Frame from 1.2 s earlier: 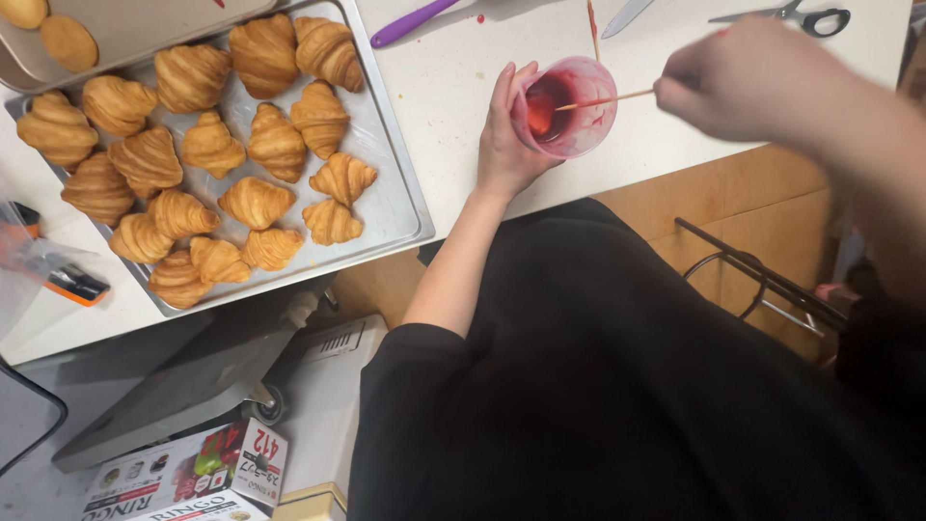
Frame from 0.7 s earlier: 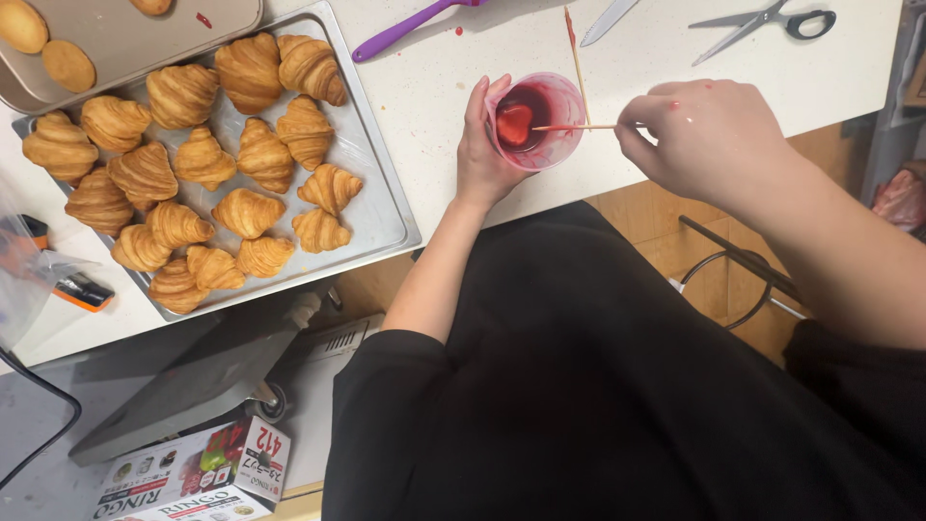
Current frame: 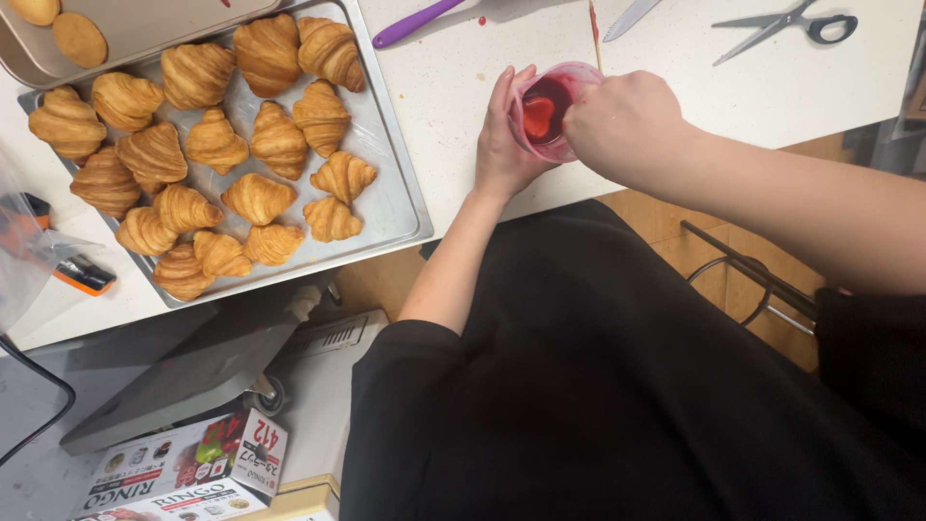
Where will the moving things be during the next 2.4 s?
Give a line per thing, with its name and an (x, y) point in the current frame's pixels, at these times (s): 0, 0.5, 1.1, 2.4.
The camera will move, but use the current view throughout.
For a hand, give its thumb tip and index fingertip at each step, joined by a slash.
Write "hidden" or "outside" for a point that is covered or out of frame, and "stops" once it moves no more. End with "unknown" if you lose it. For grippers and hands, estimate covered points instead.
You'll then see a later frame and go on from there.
wooden skewer: (591, 118) (579, 117) (590, 118) (571, 111)
right hand: (605, 134)/(612, 138) (628, 130)/(627, 127) (629, 130)/(632, 129) (617, 123)/(615, 121)

